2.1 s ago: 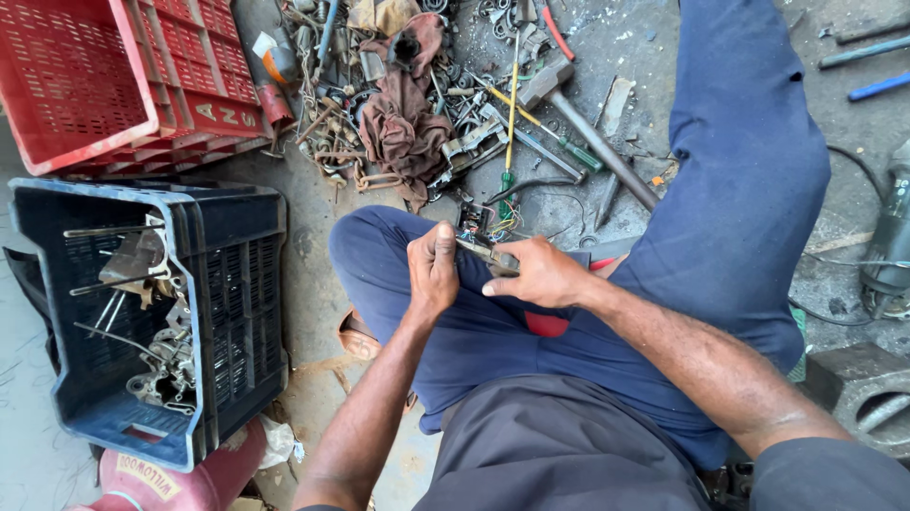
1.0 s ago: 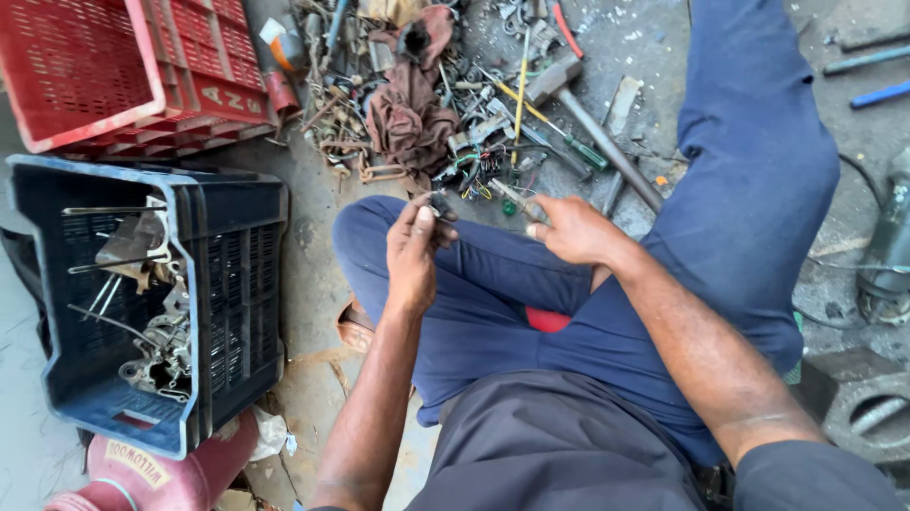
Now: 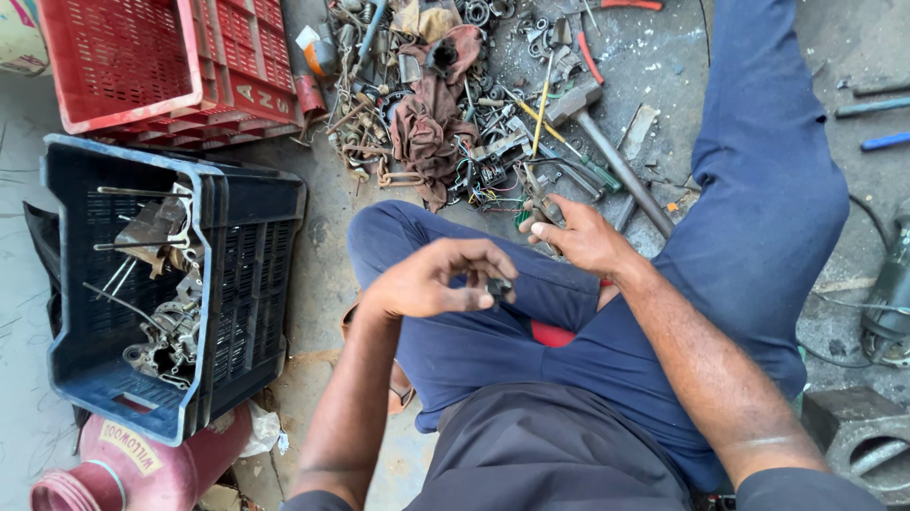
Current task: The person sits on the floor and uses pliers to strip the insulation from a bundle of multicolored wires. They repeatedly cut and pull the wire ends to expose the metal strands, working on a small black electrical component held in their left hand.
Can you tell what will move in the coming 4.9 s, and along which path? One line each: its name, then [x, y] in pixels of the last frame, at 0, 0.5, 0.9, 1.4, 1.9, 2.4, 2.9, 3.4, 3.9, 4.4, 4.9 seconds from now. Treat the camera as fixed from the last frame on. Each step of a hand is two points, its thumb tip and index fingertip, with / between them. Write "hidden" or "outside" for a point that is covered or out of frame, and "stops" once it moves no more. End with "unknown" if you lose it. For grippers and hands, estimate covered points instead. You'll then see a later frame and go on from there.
long-nose pliers: [540, 203] [553, 198] [567, 180] [574, 172] [586, 150] [624, 131] [638, 126] [640, 129] [557, 169] [533, 185] [543, 172]
multicolored wire bundle with switch parts: [493, 189] [493, 189] [493, 194] [491, 187] [517, 237] [487, 226] [474, 232] [472, 220] [432, 160] [399, 138] [369, 138]
black plastic switch housing: [471, 177] [471, 177] [466, 174] [451, 155] [524, 170] [569, 152] [582, 160] [590, 157] hidden hidden hidden
left hand: [486, 281]/[498, 252] [463, 205]/[448, 178] [479, 186]/[454, 174] [465, 160]/[471, 162] [497, 188]/[501, 187] [493, 172]/[502, 183] [490, 199]/[508, 212] [478, 225]/[489, 203] [408, 127]/[434, 121] [328, 102]/[372, 83] [303, 107]/[320, 104]
right hand: [536, 228]/[528, 207] [542, 218]/[535, 203] [555, 202]/[549, 184] [558, 193]/[557, 186] [541, 186]/[563, 164] [575, 156]/[591, 146] [584, 152]/[601, 144] [585, 149]/[606, 142] [525, 211]/[535, 190] [517, 219]/[515, 200] [525, 206]/[525, 195]

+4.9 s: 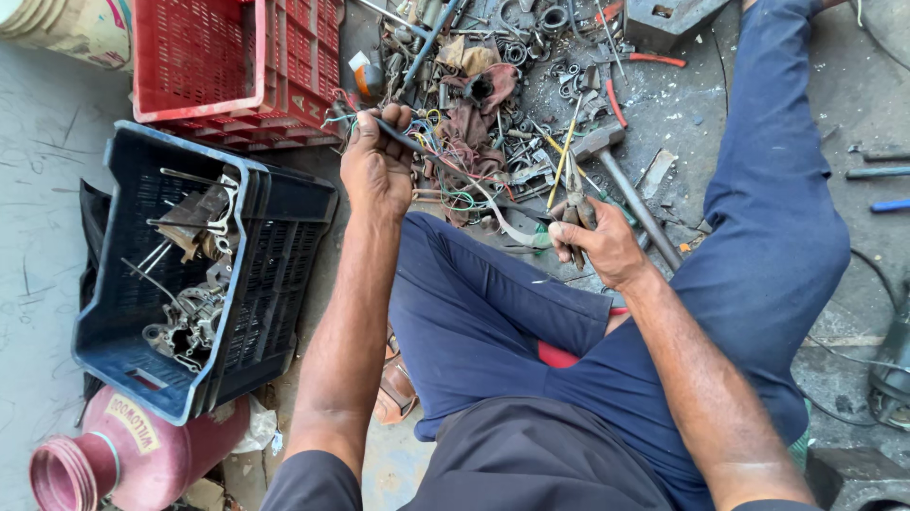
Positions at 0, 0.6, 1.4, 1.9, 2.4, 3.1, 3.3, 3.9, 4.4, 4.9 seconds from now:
long-nose pliers: [574, 200] [580, 201] [609, 187] [640, 185] [643, 177] [644, 192] [638, 187] [611, 194] [614, 194] [603, 198]
multicolored wire bundle with switch parts: [421, 148] [445, 158] [441, 145] [481, 274] [466, 259] [554, 279] [567, 273] [562, 278] stops
black plastic switch housing: hidden hidden [354, 115] [540, 152] [612, 179] [627, 179] [612, 183] [578, 197] [571, 200] [548, 192]
left hand: [358, 116]/[374, 115] [369, 110]/[383, 108] [427, 123]/[424, 114] [541, 198]/[544, 183] [560, 221]/[564, 211] [580, 231]/[567, 185] [585, 218]/[572, 187] [572, 222]/[583, 171] [559, 196]/[566, 185] [539, 187]/[542, 183]
right hand: [554, 230]/[555, 220] [566, 222]/[558, 213] [576, 206]/[587, 200] [580, 203]/[608, 185] [595, 191]/[616, 181] [635, 186]/[620, 178] [615, 194]/[611, 181] [596, 210]/[582, 201] [592, 210]/[581, 202] [570, 226]/[577, 215]

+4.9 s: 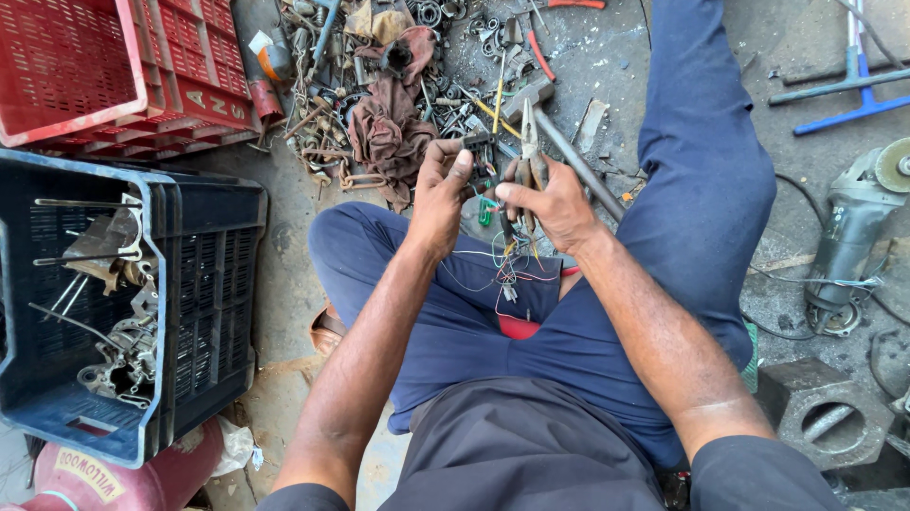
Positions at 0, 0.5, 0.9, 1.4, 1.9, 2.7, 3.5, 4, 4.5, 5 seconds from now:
long-nose pliers: [530, 156] [517, 172] [526, 169] [552, 150] [563, 141] [515, 189] [551, 169] [562, 147] [560, 150] [560, 154]
multicolored wire bundle with switch parts: [508, 247] [510, 252] [514, 248] [518, 234] [522, 223] [507, 250] [528, 228] [521, 209] [519, 209] [511, 222]
black plastic switch housing: [476, 158] [468, 183] [474, 188] [464, 186] [469, 189] [455, 207] [417, 187] [422, 176] [420, 186] [424, 184]
left hand: [466, 153]/[470, 149] [452, 143]/[481, 162] [462, 156]/[486, 170] [454, 148]/[473, 163] [456, 136]/[481, 163] [456, 172]/[465, 178] [381, 145]/[415, 156] [368, 135]/[422, 142] [371, 142]/[421, 154] [402, 145]/[430, 147]
right hand: [502, 190]/[508, 178] [489, 215]/[498, 198] [496, 214]/[502, 201] [522, 192]/[525, 174] [536, 174]/[537, 160] [495, 232]/[496, 217] [523, 194]/[525, 180] [531, 178]/[532, 161] [531, 177]/[533, 160] [548, 180]/[542, 170]

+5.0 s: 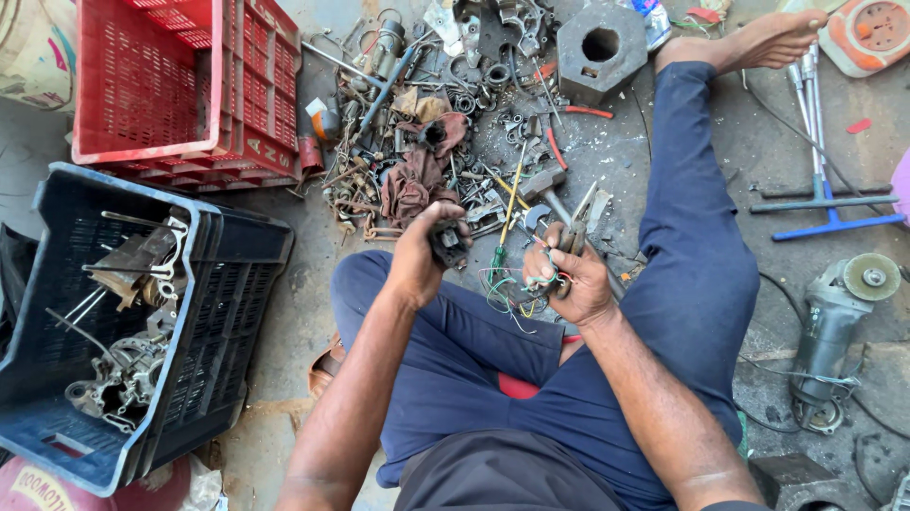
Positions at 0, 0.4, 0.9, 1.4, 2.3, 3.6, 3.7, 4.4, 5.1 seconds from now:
long-nose pliers: [572, 234] [573, 237] [564, 235] [556, 247] [573, 237] [566, 242] [563, 239] [531, 249] [496, 286]
multicolored wire bundle with switch parts: [523, 285] [524, 289] [522, 288] [520, 289] [510, 284] [499, 291] [496, 292] [499, 285] [471, 250]
black plastic switch housing: [448, 243] [426, 232] [409, 213] hidden hidden hidden hidden hidden hidden
left hand: [435, 207]/[458, 212] [425, 236]/[434, 184] [432, 231]/[398, 189] [439, 237]/[436, 230] [506, 265]/[505, 250] [509, 272]/[504, 243] [507, 265]/[499, 247] [475, 246]/[486, 235] [437, 227]/[446, 209]
right hand: [560, 254]/[555, 245] [563, 259]/[556, 249] [552, 262]/[546, 249] [535, 272]/[534, 258] [531, 257]/[539, 244] [527, 259]/[539, 250] [525, 258]/[539, 246] [512, 269]/[511, 249] [486, 306]/[470, 277]

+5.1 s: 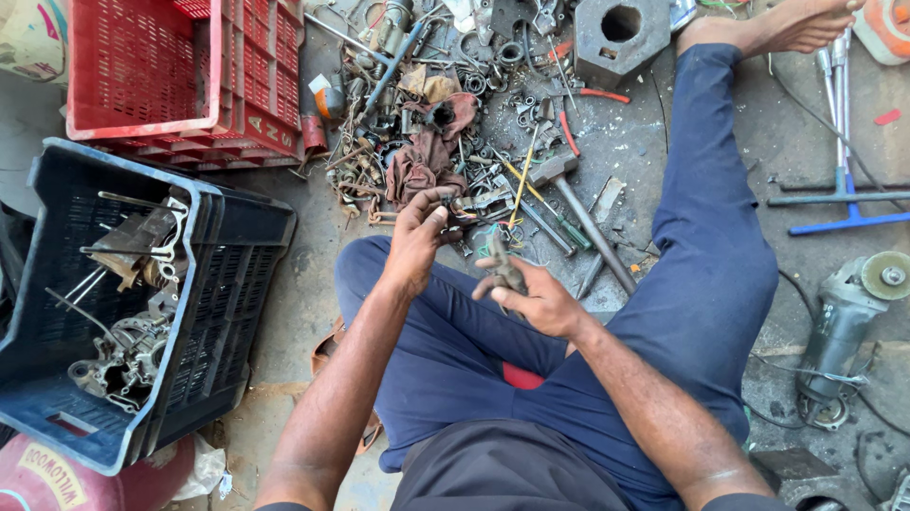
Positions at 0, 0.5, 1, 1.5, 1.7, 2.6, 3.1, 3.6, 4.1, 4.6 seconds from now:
long-nose pliers: [506, 271] [500, 261] [500, 258] [505, 255] [506, 254] [502, 268] [503, 255] [500, 252] [502, 250] [490, 266]
multicolored wire bundle with switch parts: [481, 233] [497, 218] [503, 217] [509, 217] [514, 216] [512, 230] [513, 220] [510, 215] [512, 213] [504, 225]
left hand: [446, 209]/[454, 190] [459, 220]/[466, 208] [468, 223]/[470, 207] [476, 227]/[472, 209] [478, 233]/[477, 211] [464, 235]/[467, 222] [465, 238]/[463, 222] [470, 242]/[458, 237] [466, 243]/[459, 235] [463, 252]/[455, 230]
right hand: [496, 292]/[480, 262] [499, 279]/[495, 262] [501, 277]/[500, 259] [505, 272]/[506, 245] [506, 270]/[510, 243] [493, 279]/[497, 290] [501, 270]/[510, 244] [510, 270]/[513, 240] [517, 268]/[519, 235] [488, 283]/[493, 259]

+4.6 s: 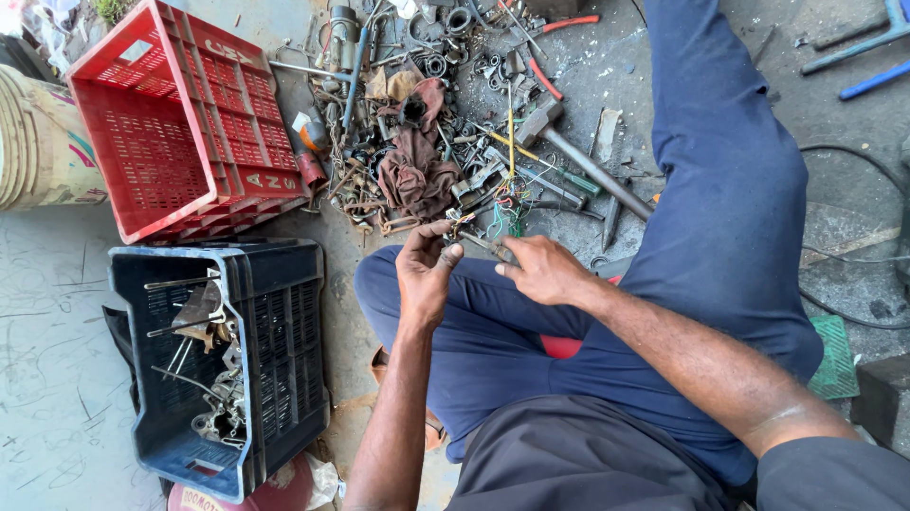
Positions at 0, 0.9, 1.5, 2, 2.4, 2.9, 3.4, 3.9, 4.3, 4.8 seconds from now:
long-nose pliers: [498, 251] [491, 265] [491, 262] [493, 273] [486, 287] [483, 283] [482, 286] [481, 287] [479, 294] [477, 282]
multicolored wire bundle with switch parts: [495, 209] [499, 225] [494, 228] [505, 235] [508, 250] [501, 248] [490, 247] [487, 245] [489, 250] [476, 244]
left hand: [462, 248]/[448, 229] [459, 259]/[451, 231] [459, 260]/[449, 237] [453, 266]/[446, 245] [444, 280]/[446, 257] [433, 266]/[444, 245] [401, 244]/[434, 257] [406, 246]/[432, 258] [404, 241]/[434, 263] [378, 239]/[421, 259]
right hand: [499, 269]/[500, 243] [493, 286]/[498, 281] [492, 277]/[503, 259] [480, 305]/[488, 282] [482, 328]/[497, 316] [474, 316]/[487, 313] [471, 310]/[468, 274] [470, 305]/[486, 285] [459, 317]/[477, 299] [465, 310]/[481, 312]

